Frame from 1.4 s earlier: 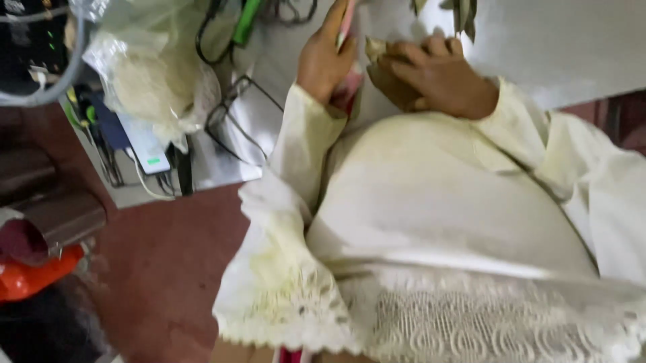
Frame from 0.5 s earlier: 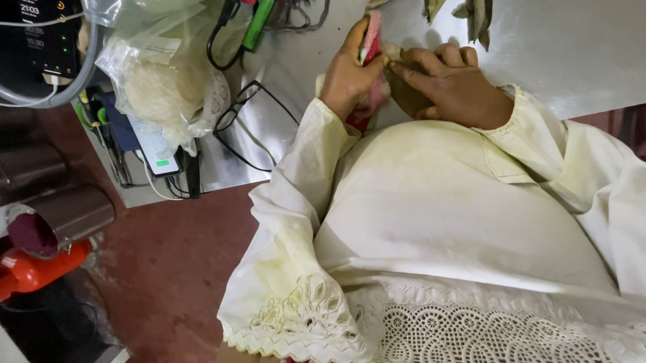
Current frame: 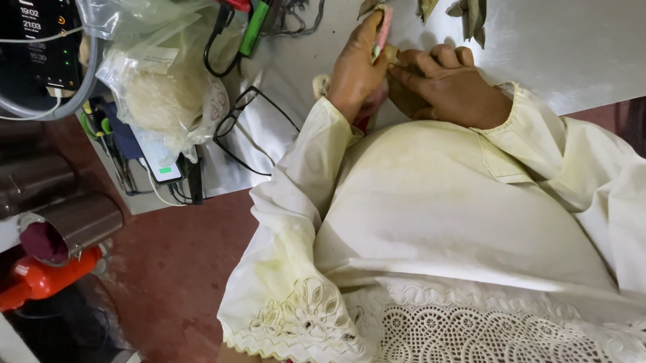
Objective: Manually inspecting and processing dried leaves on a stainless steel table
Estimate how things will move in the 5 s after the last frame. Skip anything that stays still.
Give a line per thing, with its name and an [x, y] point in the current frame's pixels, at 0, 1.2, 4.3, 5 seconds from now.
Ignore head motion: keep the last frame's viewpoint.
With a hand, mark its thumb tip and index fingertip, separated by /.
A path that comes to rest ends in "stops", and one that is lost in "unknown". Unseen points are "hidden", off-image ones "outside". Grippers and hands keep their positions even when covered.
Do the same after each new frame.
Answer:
pink and cream cloth: [378, 61] [380, 72] [353, 79] [355, 74]
broad gray-green dried leaf: [474, 20] [474, 20] outside [419, 34]
left hand: [386, 51]/[380, 9] [383, 85]/[397, 67] [356, 68]/[363, 56] [359, 66]/[358, 42]
right hand: [415, 120]/[390, 68] [419, 118]/[394, 83] outside [444, 58]/[437, 51]

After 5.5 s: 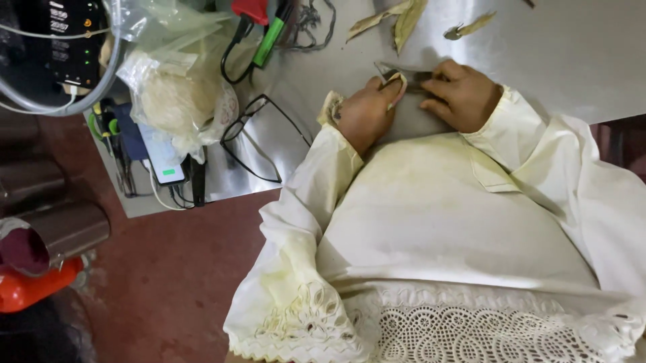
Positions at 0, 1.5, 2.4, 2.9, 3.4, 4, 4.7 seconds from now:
pink and cream cloth: [389, 85] [373, 74] [362, 75] [334, 107] [334, 113] [332, 110] [326, 109]
broad gray-green dried leaf: [406, 77] [403, 87] [402, 86] [405, 74] [402, 85] [403, 85] [391, 97]
left hand: [405, 92]/[404, 84] [368, 88]/[384, 72] [354, 85]/[372, 66] [384, 123]/[383, 114] [389, 127]/[383, 119] [385, 124]/[394, 110] [369, 121]/[378, 117]
right hand: [421, 104]/[421, 84] [414, 112]/[399, 69] [420, 92]/[400, 80] [405, 103]/[394, 94] [406, 106]/[407, 69] stops

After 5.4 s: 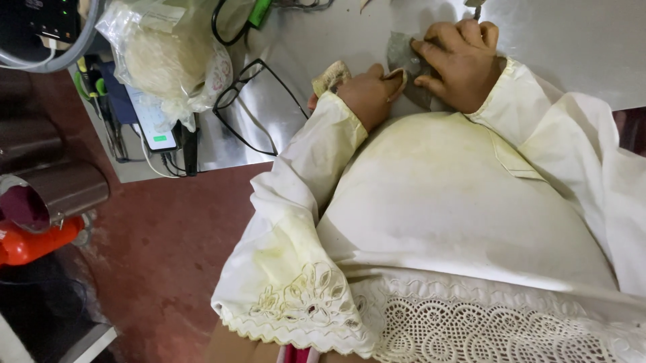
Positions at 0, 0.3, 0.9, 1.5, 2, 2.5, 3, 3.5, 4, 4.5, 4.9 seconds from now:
pink and cream cloth: [333, 79] [326, 71] [321, 66] [312, 64] [333, 70] [368, 61] [333, 82] [317, 75] [316, 71] [330, 76] [334, 77]
broad gray-green dried leaf: [407, 63] [409, 71] [413, 68] [410, 66] [413, 62] [419, 44] [413, 92] [402, 68] [404, 69] [395, 57] [394, 56]
left hand: [392, 94]/[402, 82] [391, 82]/[400, 72] [391, 47]/[395, 33] [391, 27]/[370, 33] [402, 87]/[414, 73] [372, 70]/[387, 37] [392, 93]/[405, 85] [385, 74]/[396, 56] [396, 65]/[402, 49] [398, 90]/[409, 76] [410, 84]/[419, 70]
right hand: [414, 85]/[415, 41] [419, 85]/[416, 43] [420, 90]/[417, 43] [420, 86]/[415, 42] [422, 81]/[421, 37] [460, 58]/[458, 49] [427, 95]/[422, 96] [414, 103]/[409, 90] [416, 98]/[405, 83] [413, 98]/[407, 90] [412, 97]/[410, 89]

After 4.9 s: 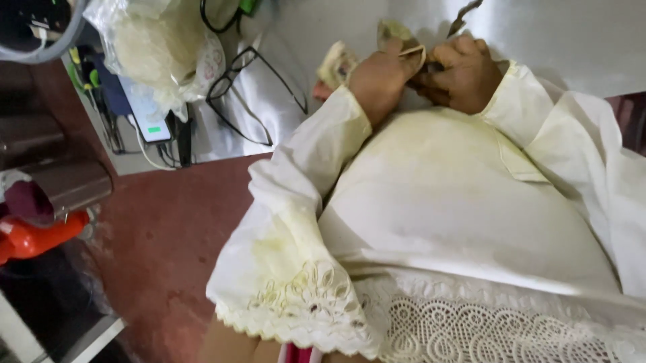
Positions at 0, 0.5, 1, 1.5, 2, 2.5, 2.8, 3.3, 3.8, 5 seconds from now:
pink and cream cloth: [336, 66] [325, 58] [313, 52] [313, 52] [314, 52] [324, 58] [307, 38] [365, 62] [336, 77] [321, 65]
broad gray-green dried leaf: [399, 42] [407, 53] [402, 48] [403, 44] [401, 31] [401, 31] [407, 30] [417, 31] [409, 40] [408, 39]
left hand: [415, 72]/[424, 57] [405, 57]/[419, 38] [383, 26]/[387, 12] [372, 38]/[391, 13] [387, 46]/[398, 25] [385, 66]/[404, 48] [371, 21]/[392, 6] [374, 43]/[384, 32] [395, 74]/[405, 67] [386, 53]/[401, 40]
right hand: [416, 86]/[415, 78] [417, 85]/[407, 70] [419, 84]/[409, 66] [418, 82]/[408, 62] [414, 76]/[408, 58] [416, 80]/[409, 61] [415, 87]/[410, 56] [432, 56]/[419, 37] [440, 72]/[413, 58] [439, 86]/[407, 67]

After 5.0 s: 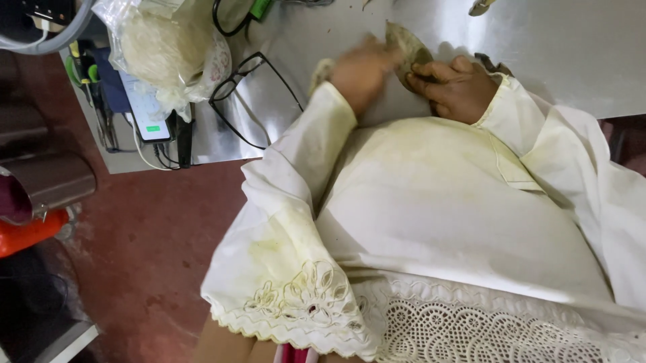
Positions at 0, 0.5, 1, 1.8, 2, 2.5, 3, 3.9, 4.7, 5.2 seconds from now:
pink and cream cloth: [323, 73] [324, 70] [314, 67] [318, 69] [331, 70] [308, 62] [323, 74] [328, 69] [319, 65] [365, 61]
broad gray-green dried leaf: [409, 52] [411, 54] [410, 58] [407, 62] [403, 55] [407, 60] [408, 66] [416, 66] [407, 56] [408, 70]
left hand: [388, 64]/[402, 53] [407, 73]/[416, 59] [375, 49]/[388, 40] [384, 58]/[396, 43] [420, 60]/[419, 58] [363, 46]/[378, 22] [392, 75]/[409, 52] [419, 48]/[413, 35] [389, 51]/[399, 33] [367, 52]/[365, 58]
right hand: [436, 98]/[408, 78] [447, 105]/[407, 80] [439, 98]/[409, 79] [436, 114]/[419, 87] [439, 114]/[418, 89] [441, 113]/[422, 87] [429, 101]/[418, 78] [427, 109]/[411, 74] [426, 108]/[410, 73] [435, 88]/[413, 64]

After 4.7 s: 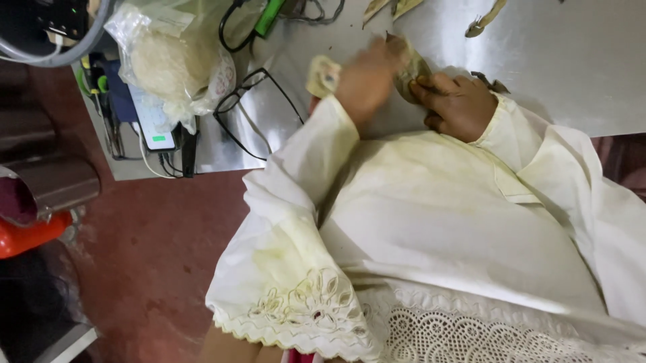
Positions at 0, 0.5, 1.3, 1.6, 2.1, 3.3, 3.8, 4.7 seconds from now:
pink and cream cloth: [323, 77] [368, 74] [395, 91] [406, 49] [381, 95] [414, 48] [383, 52] [374, 53]
broad gray-green dried leaf: [409, 69] [410, 82] [421, 74] [417, 78] [421, 65] [423, 76] [426, 73] hidden
left hand: [391, 64]/[401, 47] [370, 66]/[368, 72] [398, 98]/[413, 88] [410, 60]/[414, 45] [374, 110]/[398, 86] [391, 57]/[409, 54] [382, 66]/[386, 42] [375, 64]/[378, 38]
right hand: [427, 119]/[412, 85] [436, 100]/[415, 77] [418, 87]/[426, 51] [424, 82]/[421, 46] [415, 68]/[410, 16] [443, 103]/[423, 98] [430, 116]/[431, 108] outside

